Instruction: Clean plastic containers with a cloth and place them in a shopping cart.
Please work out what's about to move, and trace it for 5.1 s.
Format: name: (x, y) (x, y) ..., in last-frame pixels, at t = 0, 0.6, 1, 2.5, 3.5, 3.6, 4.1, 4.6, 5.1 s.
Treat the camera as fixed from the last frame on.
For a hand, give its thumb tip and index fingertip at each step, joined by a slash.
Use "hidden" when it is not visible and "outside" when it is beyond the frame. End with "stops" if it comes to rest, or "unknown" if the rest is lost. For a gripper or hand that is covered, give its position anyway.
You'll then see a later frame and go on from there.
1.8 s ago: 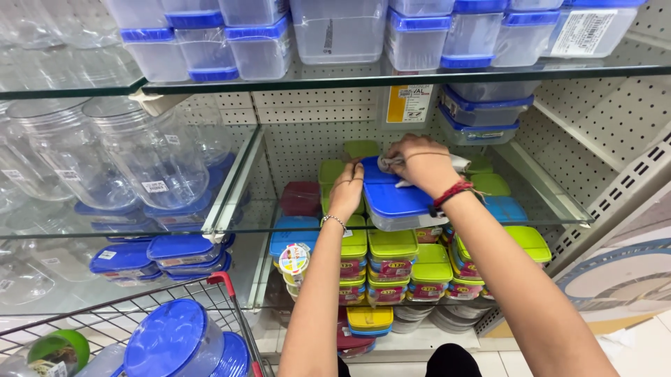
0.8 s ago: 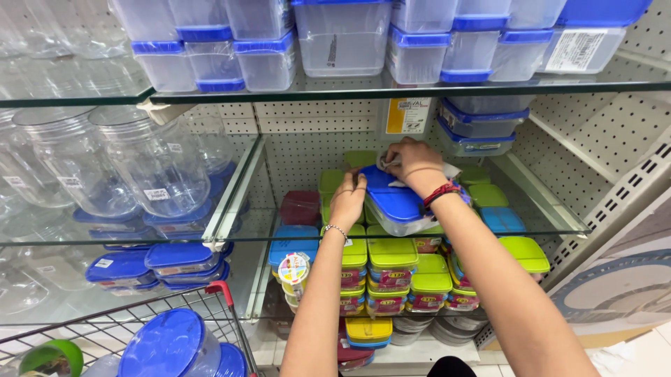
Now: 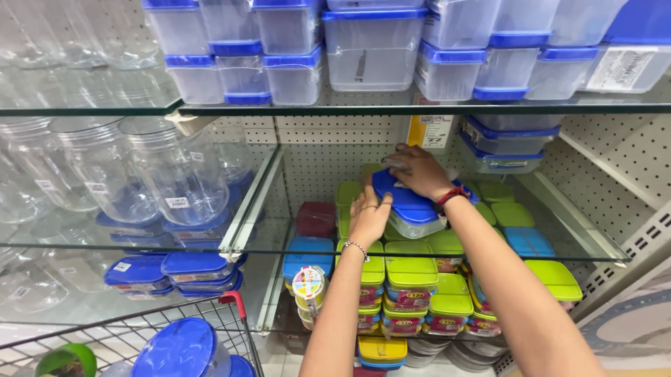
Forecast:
square clear container with blue lid: (413, 201) (417, 196) (414, 198) (417, 183) (400, 176) (399, 174) (396, 167) (391, 174) (388, 179)
grey-white cleaning cloth: (399, 162) (434, 168) (428, 158) (471, 160) (434, 176) (429, 182) (440, 180) (434, 182) (414, 200)
left hand: (390, 196)/(365, 169) (390, 194)/(373, 172) (388, 193)/(370, 170) (412, 215)/(364, 185) (379, 208)/(371, 171) (379, 208)/(374, 170) (390, 210)/(386, 178) (381, 208)/(392, 191) (359, 175)/(340, 160)
right hand: (395, 171)/(395, 153) (415, 178)/(431, 152) (396, 181)/(414, 150) (472, 170)/(471, 149) (433, 196)/(440, 163) (427, 202)/(431, 173) (434, 199)/(432, 179) (433, 199)/(433, 177) (417, 225)/(409, 204)

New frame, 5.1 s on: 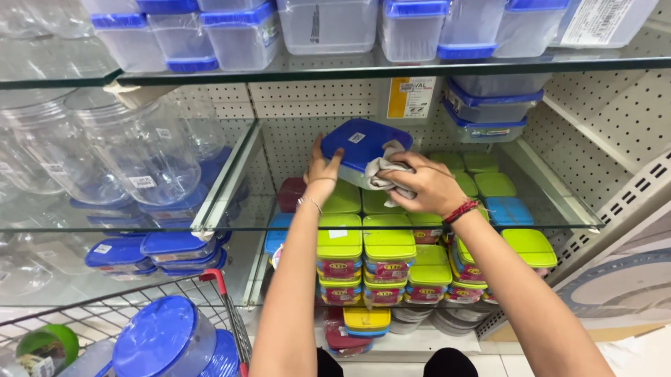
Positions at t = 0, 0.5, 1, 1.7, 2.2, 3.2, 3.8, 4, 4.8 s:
square clear container with blue lid: (365, 151) (370, 140) (373, 140) (379, 143) (380, 154) (389, 163) (396, 165) (396, 165) (407, 160)
grey-white cleaning cloth: (389, 171) (408, 157) (423, 156) (423, 163) (419, 149) (390, 164) (405, 132) (417, 135) (513, 165)
left hand: (338, 148)/(317, 133) (351, 171)/(350, 147) (343, 177)/(367, 156) (329, 134)/(322, 130) (362, 153)/(362, 139) (353, 148)/(352, 136) (355, 150)/(353, 139) (357, 149)/(356, 137) (366, 145)/(360, 148)
right hand: (392, 196)/(384, 175) (411, 167)/(411, 148) (419, 168)/(419, 152) (415, 170)/(414, 155) (424, 161)/(425, 141) (388, 170)/(385, 157) (399, 144)/(400, 128) (420, 135)/(425, 123) (423, 199)/(427, 157)

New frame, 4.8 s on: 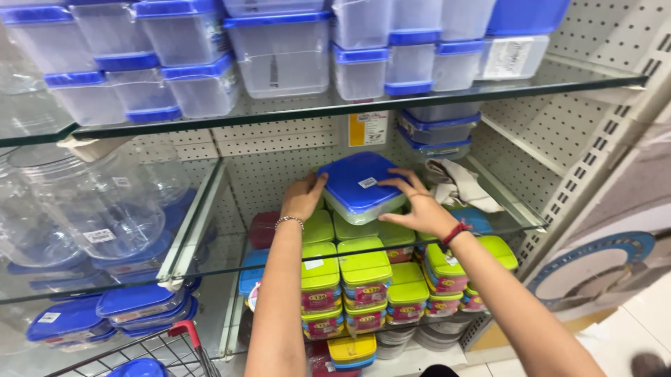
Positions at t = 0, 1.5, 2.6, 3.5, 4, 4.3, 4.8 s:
square clear container with blue lid: (363, 186) (436, 110) (441, 102) stops
grey-white cleaning cloth: (457, 185) (457, 185) (442, 187) (216, 368) outside outside (190, 343)
round clear tub with blue lid: (136, 370) (136, 370) (136, 370) (136, 370) outside outside (165, 270)
left hand: (324, 176)/(319, 179) (397, 194)/(378, 176) (398, 201)/(382, 179) (159, 367)/(148, 351) outside outside (70, 320)/(66, 312)
right hand: (382, 221)/(380, 182) (437, 122)/(462, 96) (427, 197)/(442, 169) (238, 331)/(233, 309) outside outside (212, 277)/(202, 269)

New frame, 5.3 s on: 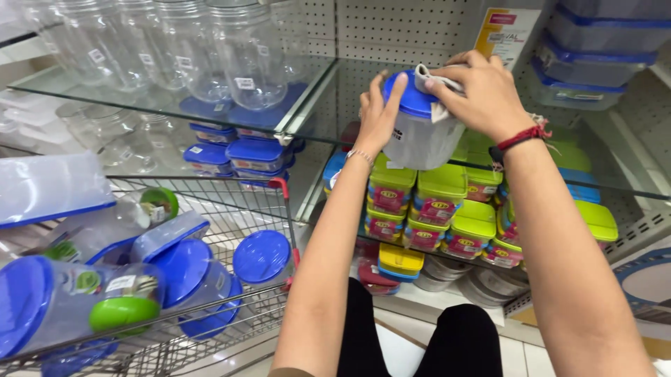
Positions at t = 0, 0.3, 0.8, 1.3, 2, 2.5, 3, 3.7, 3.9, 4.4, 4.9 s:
grey-white cleaning cloth: (435, 88) (414, 92) (458, 89) (442, 68) (458, 76) (509, 104) (495, 118) (486, 128) (489, 124) (496, 122) (506, 128)
round clear tub with blue lid: (423, 121) (439, 121) (436, 105) (437, 107) (454, 101) (465, 96) (468, 93) (451, 99) (455, 100) (459, 106) (473, 115)
left hand: (398, 86)/(384, 84) (443, 141)/(401, 74) (440, 138)/(398, 67) (441, 137)/(399, 68) (432, 112)/(410, 66) (464, 86)/(478, 83) (474, 57)/(469, 77) (501, 88)/(474, 59) (498, 95)/(488, 68) (510, 80)/(453, 54) (532, 104)/(507, 66)
right hand: (435, 90)/(435, 74) (413, 84)/(406, 74) (461, 84)/(460, 80) (435, 68)/(440, 56) (452, 87)/(450, 68) (495, 111)/(524, 93) (491, 119)/(508, 101) (501, 96)/(491, 89) (497, 94)/(481, 94) (512, 94)/(508, 86) (519, 99)/(512, 93)

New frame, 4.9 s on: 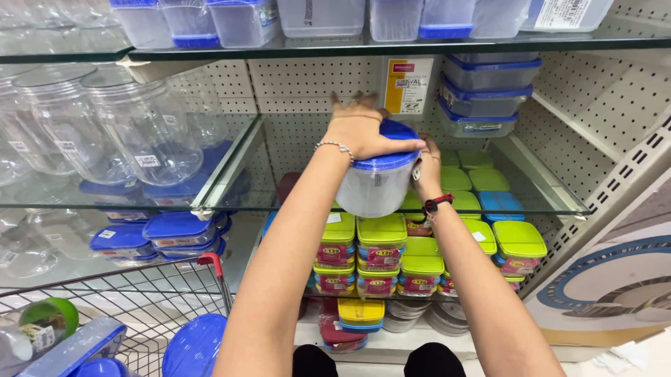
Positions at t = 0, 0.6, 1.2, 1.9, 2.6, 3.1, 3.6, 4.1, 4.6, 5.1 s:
grey-white cleaning cloth: (417, 168) (419, 172) (419, 168) (416, 139) (404, 162) (398, 155) (388, 150) (407, 165) (394, 174) (403, 176)
round clear tub with blue lid: (377, 171) (378, 171) (374, 172) (368, 161) (365, 145) (357, 153) (348, 148) (370, 154) (347, 135) (359, 141)
left hand: (423, 159)/(397, 120) (410, 164)/(396, 111) (427, 142)/(371, 117) (398, 127)/(371, 106) (339, 135)/(329, 106) (322, 143)/(335, 120) (305, 137)/(325, 128) (349, 159)/(330, 124) (346, 149)/(300, 118) (347, 145)/(321, 124)
right hand: (421, 141)/(414, 136) (424, 142)/(414, 136) (428, 141)/(417, 140) (413, 147)/(427, 124) (402, 143)/(401, 131) (401, 142)/(409, 133) (390, 158)/(391, 132) (400, 150)/(402, 133) (396, 143)/(392, 143) (410, 144)/(406, 143)

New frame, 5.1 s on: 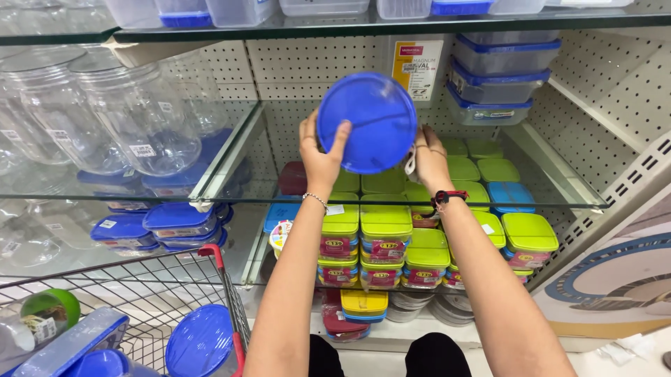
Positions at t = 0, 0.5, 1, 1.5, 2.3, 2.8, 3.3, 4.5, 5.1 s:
grey-white cleaning cloth: (412, 160) (402, 160) (397, 158) (387, 159) (374, 143) (372, 152) (249, 237) (238, 218) (383, 177)
round clear tub with blue lid: (367, 124) (357, 117) (351, 115) (354, 110) (343, 88) stops
small jar with green domed lid: hidden hidden hidden hidden hidden hidden outside (139, 342) (349, 164)
left hand: (355, 127)/(327, 105) (375, 151)/(320, 107) (356, 129)/(303, 120) (353, 143)/(322, 126) (349, 148)/(342, 120) (350, 149)/(342, 131) (219, 277)/(210, 253) (212, 325)/(67, 325) (373, 183)/(337, 137)
right hand: (420, 127)/(416, 125) (402, 130)/(402, 136) (387, 141)/(401, 136) (377, 152)/(388, 129) (372, 149)/(365, 116) (371, 152)/(374, 131) (247, 242)/(244, 226) (250, 199)/(246, 205) (369, 161)/(365, 144)

